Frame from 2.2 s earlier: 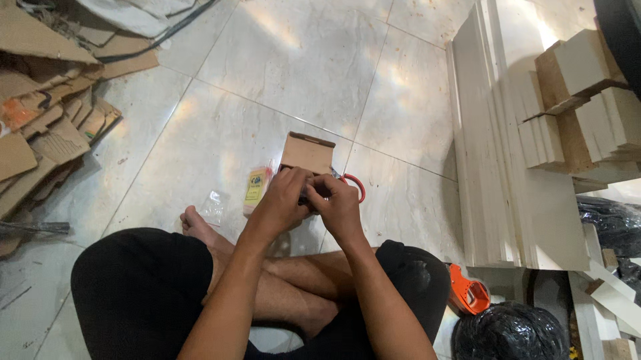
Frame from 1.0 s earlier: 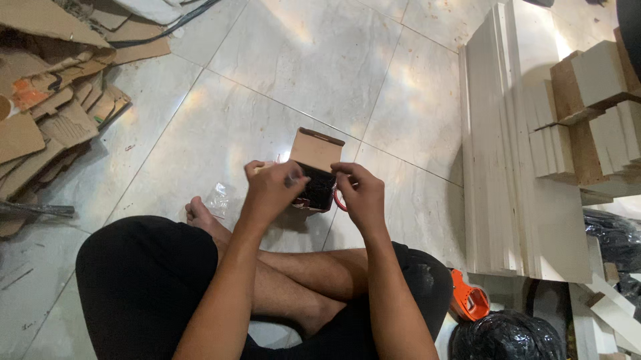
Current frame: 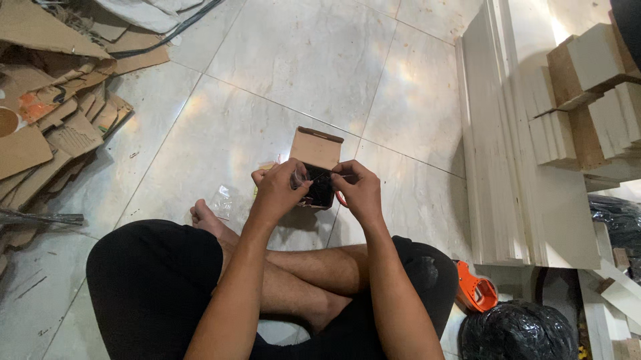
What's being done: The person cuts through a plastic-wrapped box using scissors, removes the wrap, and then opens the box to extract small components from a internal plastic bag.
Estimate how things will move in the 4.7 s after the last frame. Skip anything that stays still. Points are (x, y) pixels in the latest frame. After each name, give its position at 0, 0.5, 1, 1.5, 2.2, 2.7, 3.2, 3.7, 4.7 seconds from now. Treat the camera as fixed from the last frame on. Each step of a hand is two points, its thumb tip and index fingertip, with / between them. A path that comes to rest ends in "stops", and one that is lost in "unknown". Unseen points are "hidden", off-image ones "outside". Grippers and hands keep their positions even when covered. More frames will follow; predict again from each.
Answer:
small black screw: (335, 173) (323, 170) (322, 171) (317, 174) hidden hidden hidden hidden hidden
left hand: (310, 184)/(304, 175) (316, 186)/(311, 174) (324, 184)/(317, 173) (323, 189)/(319, 177) (322, 191)/(318, 180) (321, 186)/(315, 177) (309, 177)/(300, 169) (319, 188)/(312, 175) (315, 185)/(307, 174)
right hand: (333, 178)/(335, 171) (330, 171)/(334, 164) (329, 169)/(333, 164) (323, 173)/(328, 170) (320, 172)/(326, 169) (320, 170)/(327, 159) (322, 185)/(321, 180) (316, 173)/(318, 165) (336, 165)/(336, 160)

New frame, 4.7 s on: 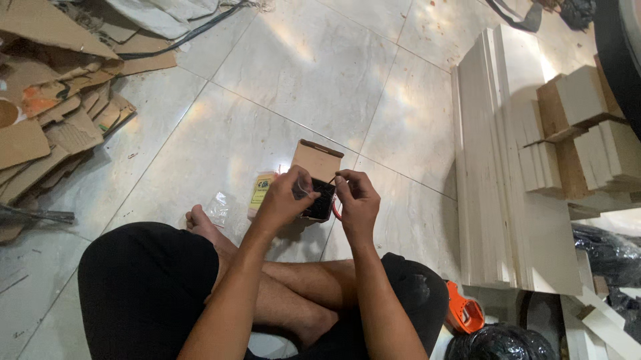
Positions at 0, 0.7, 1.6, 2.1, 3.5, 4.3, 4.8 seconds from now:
right hand: (338, 179)/(337, 174) (320, 197)/(324, 192) (340, 180)/(341, 173) (313, 184)/(321, 169) (306, 188)/(313, 182) (322, 206)/(325, 201) (331, 185)/(338, 180)

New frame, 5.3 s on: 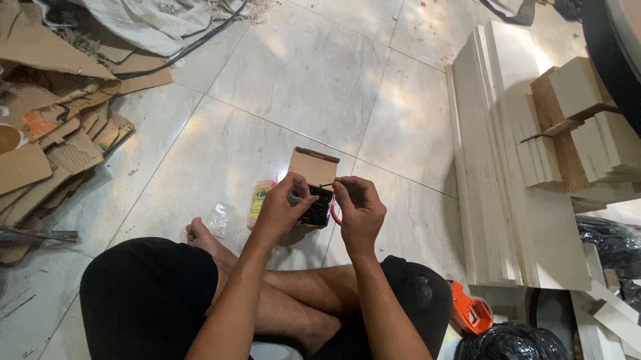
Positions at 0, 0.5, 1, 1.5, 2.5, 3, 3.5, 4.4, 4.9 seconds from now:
small clear plastic zip bag: (295, 196) (294, 192) (291, 190) (294, 194) (310, 201) (309, 201) (308, 201) (311, 205) (279, 189)
left hand: (314, 197)/(306, 190) (312, 196)/(303, 185) (311, 188)/(301, 184) (310, 203)/(297, 189) (307, 185)/(313, 187) (307, 183)/(314, 186) (315, 193)/(316, 192) (311, 191)/(315, 194) (248, 184)/(248, 183)
right hand: (336, 185)/(343, 179) (330, 188)/(330, 188) (321, 210)/(322, 216) (300, 210)/(309, 193) (319, 195)/(322, 190) (320, 196)/(321, 186) (314, 199)/(321, 185) (318, 200)/(318, 199) (284, 175)/(287, 171)

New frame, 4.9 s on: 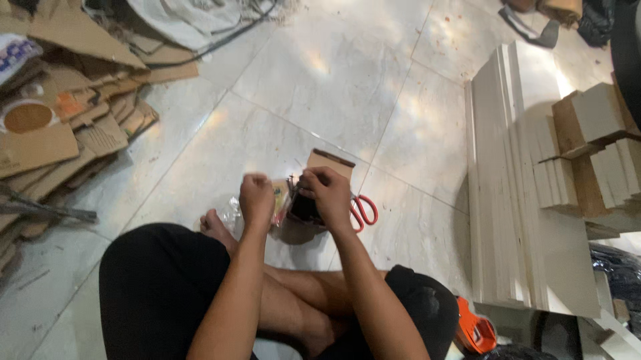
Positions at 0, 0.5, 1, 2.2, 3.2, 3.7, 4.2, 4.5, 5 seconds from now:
small clear plastic zip bag: (295, 188) (268, 154) stops
small clear plastic zip bag: (232, 213) (272, 205) (316, 197) (336, 201) (332, 205) (331, 208) (328, 204) (306, 190) (314, 196)
left hand: (266, 180)/(266, 179) (246, 201)/(236, 194) (315, 183)/(315, 172) (340, 193)/(339, 197) (332, 196)/(325, 202) (329, 214)/(336, 192) (329, 209)/(329, 200) (324, 195)/(314, 187) (332, 203)/(324, 194)
right hand: (304, 174)/(305, 171) (356, 183)/(353, 182) (313, 209)/(324, 178) (335, 199)/(341, 212) (340, 199)/(342, 202) (333, 205)/(334, 201) (334, 203)/(334, 200) (326, 217)/(326, 204) (344, 191)/(345, 190)

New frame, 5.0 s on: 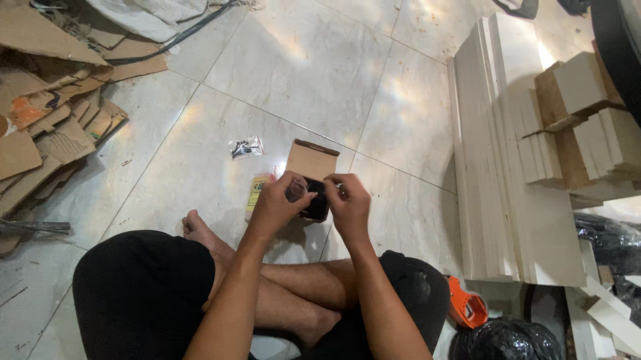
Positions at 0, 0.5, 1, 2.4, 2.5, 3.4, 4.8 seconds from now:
right hand: (327, 181)/(327, 180) (320, 192)/(319, 187) (318, 193)/(321, 192) (313, 192)/(316, 191) (324, 185)/(325, 182) (306, 199)/(313, 200) (334, 181)/(332, 176)

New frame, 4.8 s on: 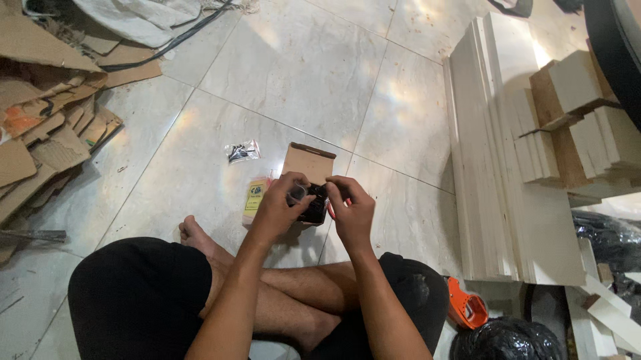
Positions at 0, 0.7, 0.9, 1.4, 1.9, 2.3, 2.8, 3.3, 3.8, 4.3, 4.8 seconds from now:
left hand: (312, 198)/(307, 182) (305, 187)/(298, 179) (306, 189)/(297, 181) (312, 205)/(309, 187) (300, 187)/(297, 180) (305, 193)/(299, 181) (305, 194)/(299, 180) (309, 200)/(303, 183) (307, 194)/(301, 179) (307, 195)/(299, 179) (312, 200)/(306, 180)
right hand: (330, 184)/(328, 180) (309, 206)/(312, 199) (313, 203)/(315, 202) (305, 192)/(307, 182) (307, 193)/(312, 189) (316, 188)/(318, 188) (312, 192)/(313, 191) (326, 183)/(328, 186) (316, 190)/(319, 186) (322, 184)/(323, 186) (306, 189)/(309, 180)

